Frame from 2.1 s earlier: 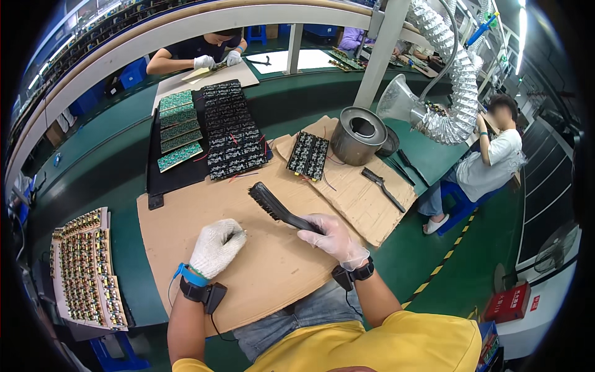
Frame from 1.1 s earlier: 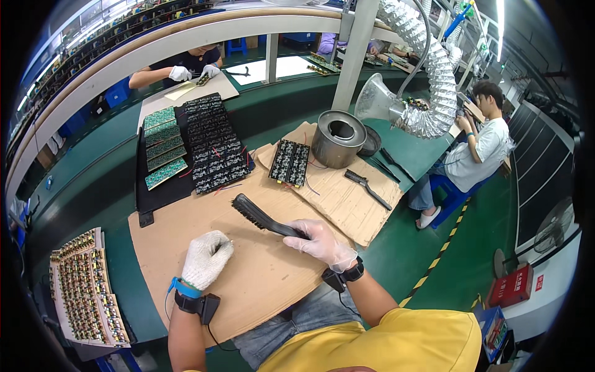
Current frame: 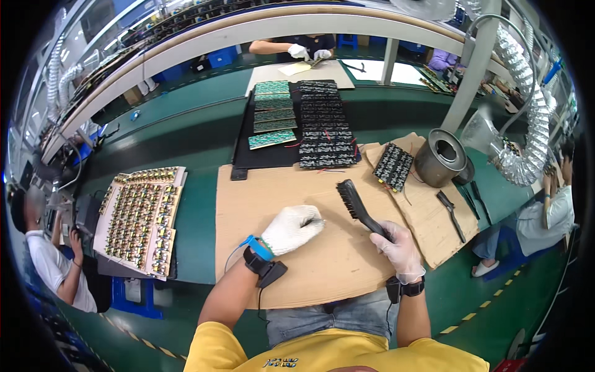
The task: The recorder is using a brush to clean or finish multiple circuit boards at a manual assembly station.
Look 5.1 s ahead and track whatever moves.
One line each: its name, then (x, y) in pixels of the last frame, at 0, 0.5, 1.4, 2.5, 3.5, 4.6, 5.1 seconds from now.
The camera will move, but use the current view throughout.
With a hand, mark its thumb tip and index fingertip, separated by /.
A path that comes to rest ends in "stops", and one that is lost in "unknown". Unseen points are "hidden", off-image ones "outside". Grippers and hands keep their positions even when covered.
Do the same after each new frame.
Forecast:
left hand: (318, 225)/(316, 223) (317, 225)/(312, 225) (317, 225)/(314, 223) (319, 224)/(314, 223) (318, 226)/(314, 223) (319, 225)/(313, 222) (320, 213)/(316, 219)
right hand: (371, 238)/(371, 230) (370, 237)/(371, 231) (370, 238)/(371, 229) (370, 242)/(370, 227) (371, 239)/(369, 217) stops

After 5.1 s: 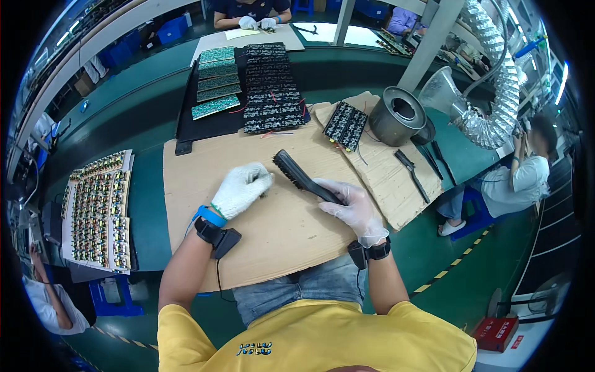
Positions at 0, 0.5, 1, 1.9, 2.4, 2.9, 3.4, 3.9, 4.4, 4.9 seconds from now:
black hand brush: (308, 182) (297, 173) (241, 158) (249, 158) (250, 161) stops
left hand: (270, 179)/(266, 187) (250, 144)/(255, 151) (200, 133)/(217, 142) (224, 140)/(227, 140) (226, 147)/(229, 142) (226, 154)/(227, 144) (228, 151)/(227, 142) (228, 148)/(228, 145) (228, 147)/(229, 146) (226, 144)/(232, 146)
right hand: (323, 202)/(319, 178) (308, 190)/(311, 174) (254, 169)/(257, 158) (256, 168)/(258, 168) (256, 170)/(261, 167) (256, 174)/(261, 166) stops

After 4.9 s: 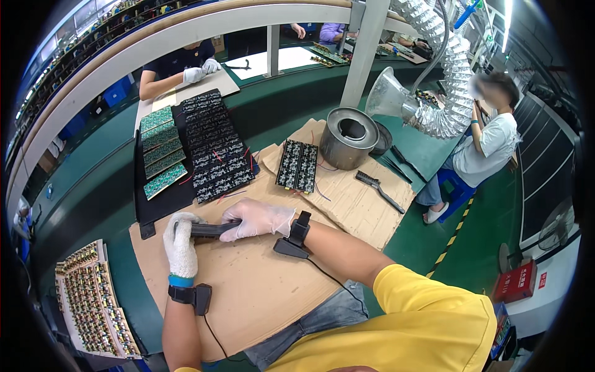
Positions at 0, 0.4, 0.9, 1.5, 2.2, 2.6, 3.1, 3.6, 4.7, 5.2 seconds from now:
left hand: (185, 219)/(191, 220) (174, 214)/(186, 219) (168, 214)/(182, 220) stops

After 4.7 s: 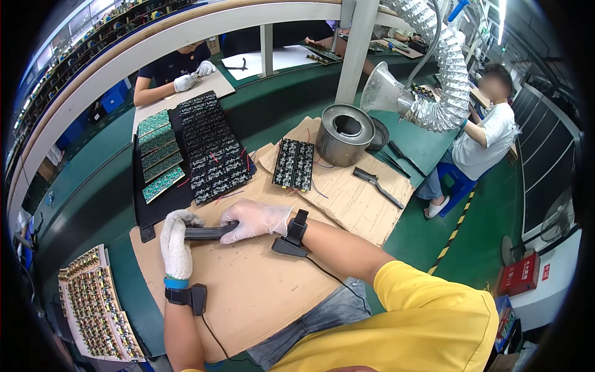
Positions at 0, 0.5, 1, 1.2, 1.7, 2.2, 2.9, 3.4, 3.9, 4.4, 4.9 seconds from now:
black hand brush: (215, 233) (215, 233) (215, 233) (215, 233) (216, 233) (216, 234) (215, 234) (219, 230) (215, 225) (213, 226) (207, 216)
left hand: (181, 219)/(189, 217) (180, 219)/(187, 216) (183, 220)/(189, 215) (183, 220)/(189, 213) (184, 222)/(189, 214) (184, 225)/(188, 215) (183, 221)/(187, 215) (186, 219)/(196, 219) (169, 231)/(165, 224) (150, 323)/(139, 319) (151, 322)/(137, 316)
right hand: (226, 243)/(227, 231) (226, 243)/(228, 232) (226, 242)/(228, 232) (227, 242)/(228, 232) (227, 241)/(229, 231) (226, 243)/(229, 233) (226, 242)/(228, 232) (229, 240)/(232, 228) (226, 234)/(233, 229) (224, 234)/(231, 228) (215, 224)/(219, 222)

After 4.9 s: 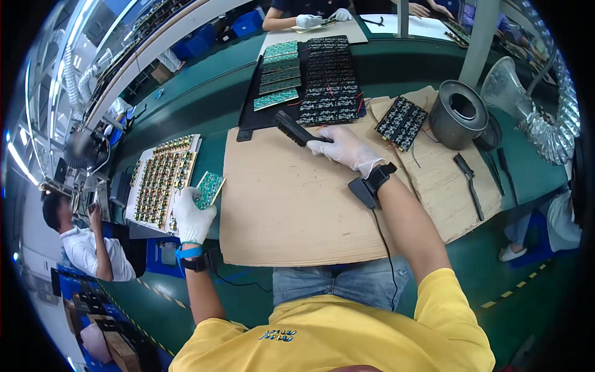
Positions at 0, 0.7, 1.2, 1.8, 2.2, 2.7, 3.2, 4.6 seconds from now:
black hand brush: (305, 137) (325, 110) (373, 146) (355, 168) (328, 190) (352, 172) (351, 172) (396, 151)
green circuit board: (207, 191) (330, 161) (333, 160) (341, 169) (344, 169) (346, 171) (345, 169) (339, 157)
left hand: (207, 207)/(198, 197) (316, 180)/(316, 147) (316, 180)/(311, 140) (325, 193)/(319, 149) (327, 193)/(319, 149) (327, 193)/(321, 149) (329, 194)/(321, 149) (319, 179)/(318, 147)
right hand: (309, 146)/(314, 147) (328, 121)/(331, 115) (375, 156)/(374, 131) (368, 193)/(364, 166) (354, 200)/(348, 172) (361, 196)/(357, 168) (359, 196)/(358, 168) (388, 164)/(391, 146)

